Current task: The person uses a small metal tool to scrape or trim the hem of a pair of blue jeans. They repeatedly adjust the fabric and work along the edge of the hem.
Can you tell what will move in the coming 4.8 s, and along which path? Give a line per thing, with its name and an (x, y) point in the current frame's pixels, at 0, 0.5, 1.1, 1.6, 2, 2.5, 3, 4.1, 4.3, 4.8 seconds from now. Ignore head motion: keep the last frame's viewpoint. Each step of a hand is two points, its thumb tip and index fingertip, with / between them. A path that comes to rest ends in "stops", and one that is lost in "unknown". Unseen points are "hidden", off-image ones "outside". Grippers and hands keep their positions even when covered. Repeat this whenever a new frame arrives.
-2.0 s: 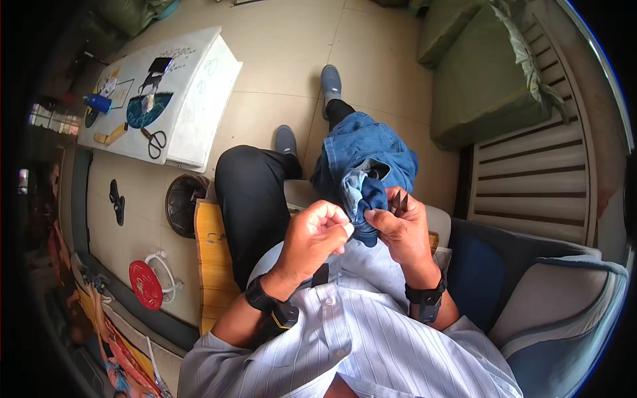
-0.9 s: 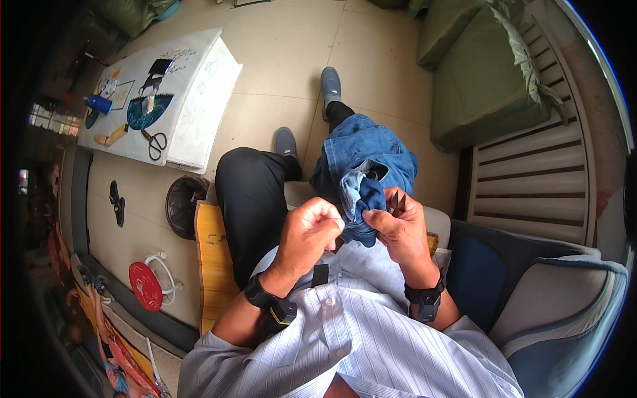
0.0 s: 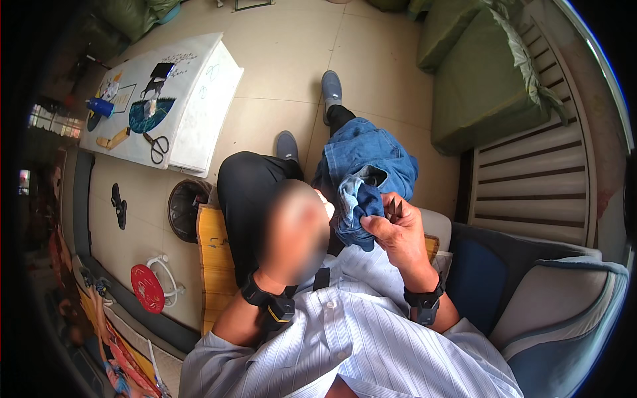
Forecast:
blue jeans: (366, 170) (366, 170) (365, 170) (362, 176) (364, 174) (364, 174) (364, 174) (366, 177) (365, 178) (360, 182)
small metal thread snips: (395, 209) (398, 206) (405, 195) (428, 202) (382, 227) (377, 220) (377, 220) (409, 207) (422, 208) (387, 224)
left hand: (329, 212)/(327, 208) (316, 199)/(316, 198) (365, 228)/(357, 206) (354, 226)/(345, 221) (363, 223)/(352, 216) (362, 225)/(353, 217) (364, 228)/(353, 220) (357, 225)/(349, 219) (348, 216)/(344, 214) (341, 203)/(340, 207)
right hand: (365, 219)/(373, 213) (367, 217)/(378, 210) (388, 204)/(387, 194) (434, 206)/(413, 193) (382, 244)/(389, 219) (379, 236)/(387, 213) (382, 233)/(386, 214) (408, 218)/(407, 209) (425, 210)/(425, 198) (376, 235)/(381, 211)

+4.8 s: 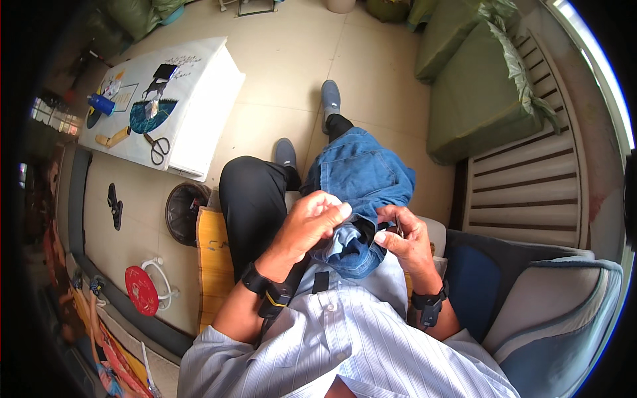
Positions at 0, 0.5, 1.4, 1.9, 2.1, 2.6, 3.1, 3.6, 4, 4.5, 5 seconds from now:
blue jeans: (360, 187) (360, 191) (352, 181) (348, 158) (337, 173) (322, 168) (292, 171) (306, 179) (300, 168) (290, 87) (228, 87)
small metal thread snips: (386, 228) (407, 234) (371, 221) (303, 184) (263, 173) (284, 167) (311, 179) (317, 213) (371, 214) (383, 127) (349, 126)
left hand: (343, 207)/(341, 211) (326, 237)/(325, 233) (284, 194)/(279, 191) (283, 299)/(287, 200) (277, 243)/(265, 195) (251, 221)/(263, 208) (250, 224)/(263, 205) (242, 215)/(244, 186) (189, 177)/(212, 147) (55, 86)/outside unknown
right hand: (376, 238)/(380, 216) (390, 241)/(392, 238) (355, 228)/(356, 218) (276, 220)/(284, 208) (249, 200)/(251, 192) (268, 184)/(268, 184) (292, 195)/(292, 194) (302, 226)/(297, 223) (365, 216)/(363, 208) (378, 132)/(379, 116) (344, 127)/(341, 121)

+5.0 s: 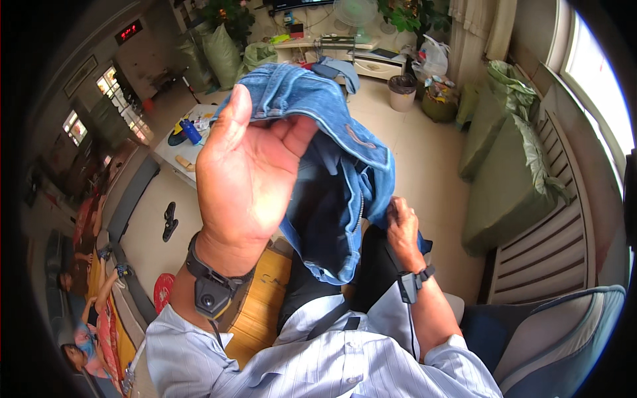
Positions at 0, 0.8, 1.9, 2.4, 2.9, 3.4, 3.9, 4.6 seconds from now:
blue jeans: (333, 164) (317, 164) (321, 252) (333, 262) (331, 259) (331, 249) stops
small metal thread snips: (394, 208) hidden (424, 216) (435, 224) (436, 230) (433, 226) (370, 262) (327, 258)
left hand: (230, 89)/(270, 78) (193, 95)/(246, 79) (210, 193)/(222, 193) (266, 235)/(271, 231) (256, 245)/(260, 242) (309, 259)/(303, 250) (319, 258)/(314, 256) (314, 264)/(313, 262)
right hand: (391, 209)/(389, 204) (391, 225)/(390, 215) (424, 222)/(422, 222) (425, 228)/(425, 231) (425, 235)/(425, 239) (432, 223)/(432, 223) (371, 262)/(371, 265) (332, 257)/(332, 267)

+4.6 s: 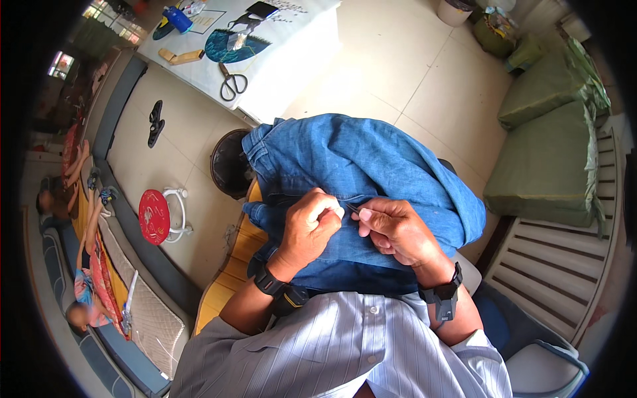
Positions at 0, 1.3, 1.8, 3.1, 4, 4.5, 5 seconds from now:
blue jeans: (363, 194) (369, 200) (369, 200) (385, 225) (364, 207) (336, 214) (318, 220)
small metal thread snips: (355, 210) (378, 235) hidden (501, 245) (423, 222) (409, 283) (378, 304)
left hand: (334, 212)/(334, 211) (283, 198)/(280, 197) (334, 200)/(334, 185) (422, 170)/(424, 163) (346, 113)/(350, 99) (256, 140)/(252, 128) (239, 216)/(236, 210)
right hand: (364, 211)/(359, 224) (383, 246)/(382, 239) (464, 241)/(475, 234) (489, 244)/(495, 239) (421, 230)/(426, 212) (400, 292)/(403, 276) (368, 318)/(361, 305)

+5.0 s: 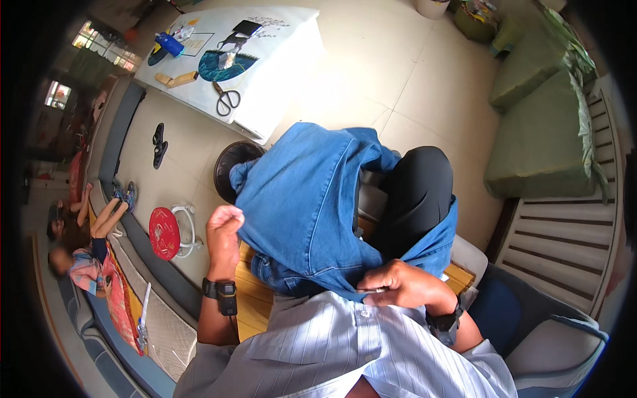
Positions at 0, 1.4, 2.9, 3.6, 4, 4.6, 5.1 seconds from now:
blue jeans: (314, 214) (312, 195) (319, 207) (302, 221) (323, 216) (306, 216) (312, 206)
small metal thread snips: (376, 290) (381, 188) (409, 184) (307, 281) (309, 285) (371, 179) (365, 177)
left hand: (241, 218)/(237, 212) (326, 230)/(324, 211) (271, 160)/(272, 166) (221, 236)/(222, 231) (306, 177)/(301, 173) (238, 219)/(239, 219) (300, 252)/(304, 223)
right hand: (367, 304)/(360, 292) (369, 199)/(372, 199) (395, 200)/(407, 190) (313, 298)/(302, 286) (316, 301)/(306, 292) (358, 183)/(363, 190) (348, 191)/(356, 178)

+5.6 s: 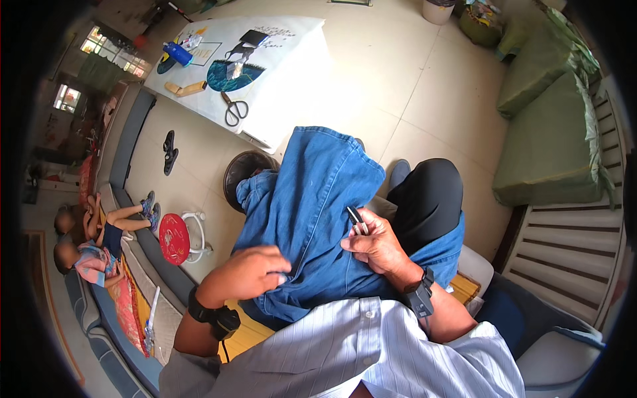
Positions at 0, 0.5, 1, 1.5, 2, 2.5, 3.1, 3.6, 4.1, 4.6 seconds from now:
blue jeans: (314, 224) (323, 239) (320, 225) (318, 227) (319, 227) (314, 245) (322, 246) stops
small metal thread snips: (356, 221) (364, 223) (375, 211) (377, 199) (384, 207) (363, 251) (363, 257) (369, 254) (375, 252) (382, 231)
left hand: (281, 277)/(287, 269) (343, 210)/(352, 196) (284, 177)/(287, 177) (271, 192)/(266, 188) (275, 208)/(276, 193) (262, 247)/(256, 230) (332, 202)/(339, 186) (320, 199)/(320, 197) (316, 198)/(318, 202) (319, 206)/(325, 207)
right hand: (342, 243)/(351, 228) (350, 244)/(359, 231) (363, 227)/(369, 218) (361, 205)/(378, 207) (364, 226)/(376, 213) (355, 272)/(344, 248) (359, 275)/(349, 252) (361, 273)/(351, 244) (365, 271)/(368, 261) (385, 244)/(382, 232)

